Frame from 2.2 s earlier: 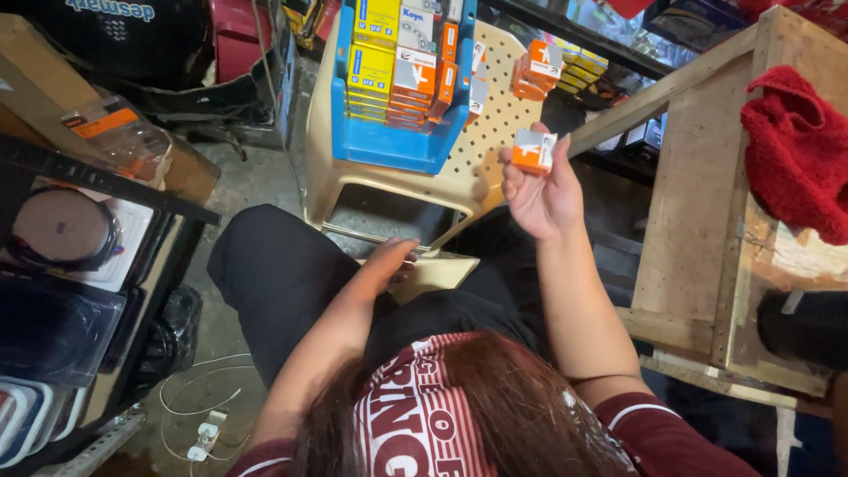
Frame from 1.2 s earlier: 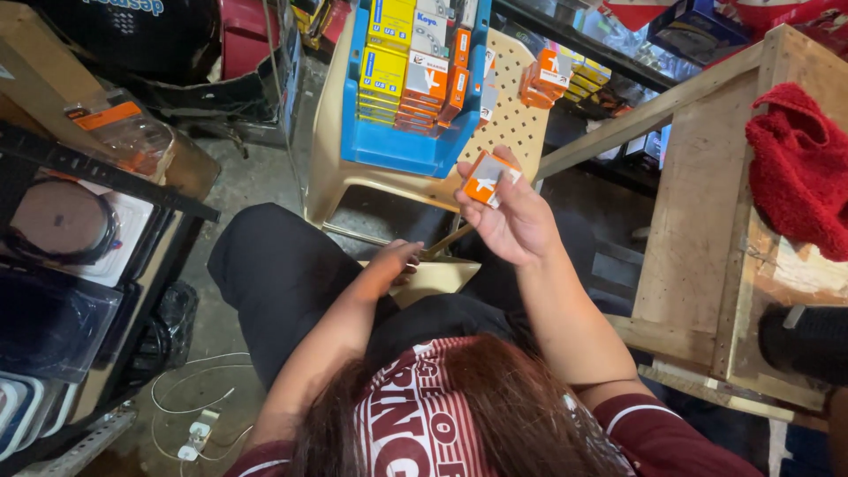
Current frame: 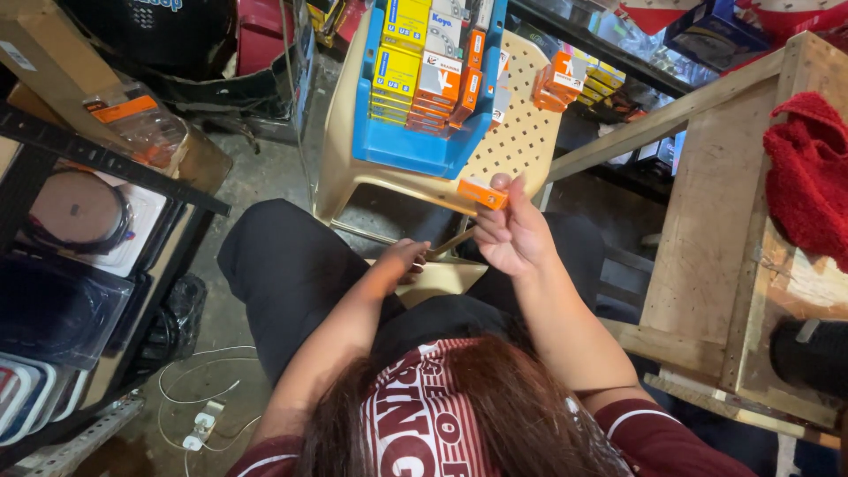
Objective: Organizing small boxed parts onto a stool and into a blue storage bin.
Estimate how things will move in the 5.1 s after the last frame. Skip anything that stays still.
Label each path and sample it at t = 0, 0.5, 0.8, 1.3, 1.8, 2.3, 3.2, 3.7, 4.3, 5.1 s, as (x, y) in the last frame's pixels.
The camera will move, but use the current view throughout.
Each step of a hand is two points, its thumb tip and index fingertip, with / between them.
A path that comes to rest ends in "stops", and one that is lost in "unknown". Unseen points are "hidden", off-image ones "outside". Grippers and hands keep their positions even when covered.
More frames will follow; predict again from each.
small orange and white box: (482, 193) (500, 222) (499, 215) (484, 223) (489, 216) (502, 217) (453, 246) (443, 149) (392, 117) (389, 105)
left hand: (430, 244)/(424, 252) (430, 246)/(424, 254) (429, 245)/(424, 253) (429, 244)/(423, 252) (429, 243)/(422, 251) (428, 243)/(422, 252) (429, 239)/(429, 246) (428, 243)/(424, 251) (430, 243)/(425, 250) (428, 205)/(425, 186)
right hand: (522, 177)/(500, 181) (493, 238)/(509, 217) (496, 231)/(504, 204) (484, 261)/(493, 175) (484, 244)/(501, 177) (499, 198)/(500, 216) (473, 235)/(441, 208) (437, 155)/(424, 121) (395, 125)/(394, 115) (402, 126)/(402, 126)

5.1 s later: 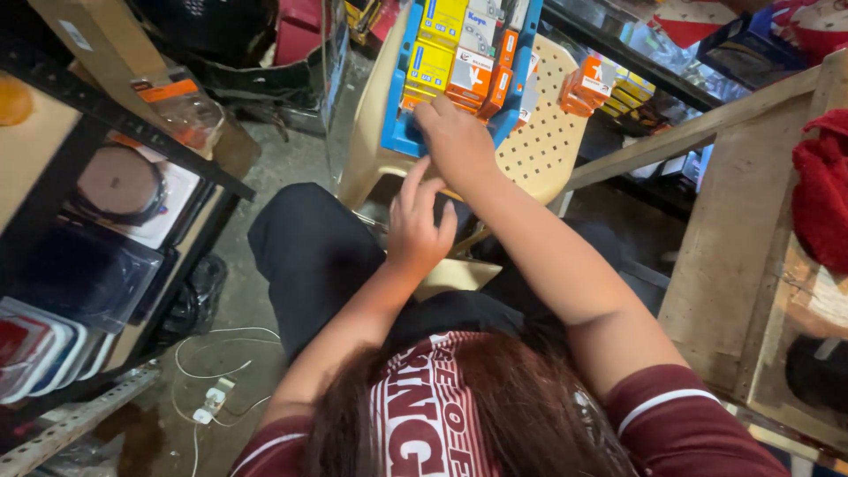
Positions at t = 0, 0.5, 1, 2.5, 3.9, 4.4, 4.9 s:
small orange and white box: (527, 103) (527, 103) (527, 103) (567, 168) (424, 125) (425, 119) (422, 117)
left hand: (448, 201)/(446, 182) (444, 192)/(437, 168) (449, 213)/(444, 181) (443, 247)/(444, 242) (441, 246)/(441, 241) (440, 246)/(440, 241) (442, 204)/(443, 183)
right hand: (425, 123)/(425, 123) (441, 114)/(434, 111) (466, 146)/(459, 125) (567, 209)/(594, 117) (415, 138)/(422, 129) (435, 138)/(446, 127) (439, 141)/(444, 129)

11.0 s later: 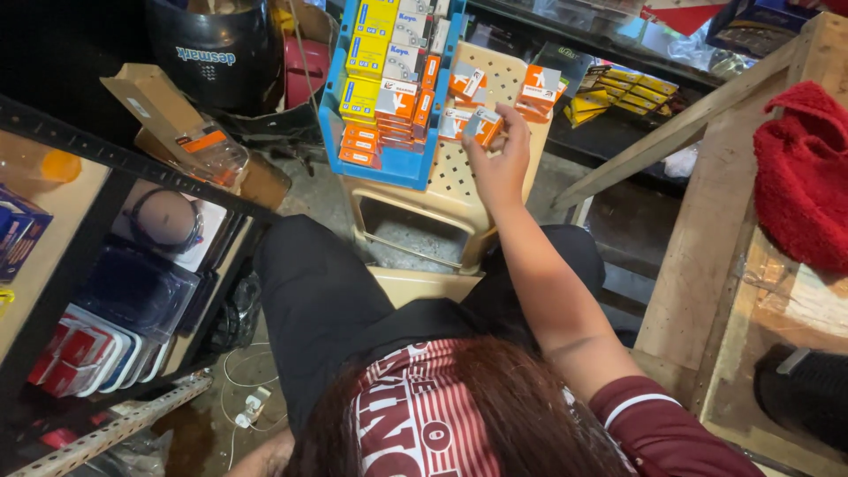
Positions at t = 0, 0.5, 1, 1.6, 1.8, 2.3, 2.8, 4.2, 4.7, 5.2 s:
small orange and white box: (482, 127) (468, 138) (483, 137) (397, 155) (394, 153) (399, 150) (395, 158) stops
small orange and white box: (453, 125) (453, 125) (453, 125) (453, 125) (453, 125) (453, 125) (453, 125) (459, 162) (438, 201) (391, 169)
right hand: (463, 141)/(498, 108) (461, 154)/(477, 116) (472, 145)/(487, 127) (420, 160)/(424, 144) (418, 158)/(425, 145) (420, 155)/(426, 146) (473, 144)/(487, 119) (478, 149)/(478, 153) (454, 203)/(455, 190) (407, 176)/(408, 160)

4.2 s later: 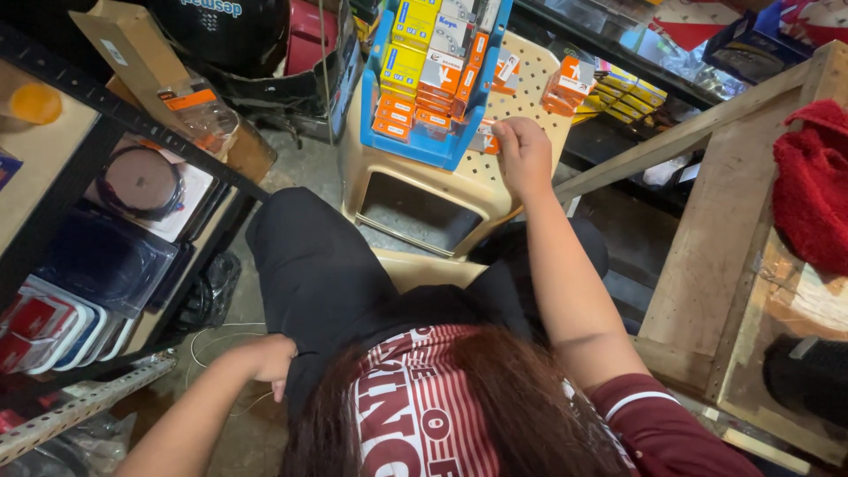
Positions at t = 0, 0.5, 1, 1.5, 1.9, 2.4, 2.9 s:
small orange and white box: (486, 138) (469, 172) (422, 137) (422, 132) (426, 130) (423, 145) (423, 145)
small orange and white box: (505, 69) (505, 69) (505, 69) (505, 69) (505, 69) (486, 79) (557, 82)
left hand: (293, 374)/(279, 390) (293, 376)/(278, 394) (284, 379)/(281, 397) (283, 381)/(276, 399) (278, 405)/(276, 393) unknown
right hand: (501, 129)/(499, 133) (477, 179)/(481, 165) (432, 148)/(436, 131) (428, 128)/(434, 127) (431, 134)/(436, 110) (469, 99)/(492, 55) (522, 104)/(587, 66)

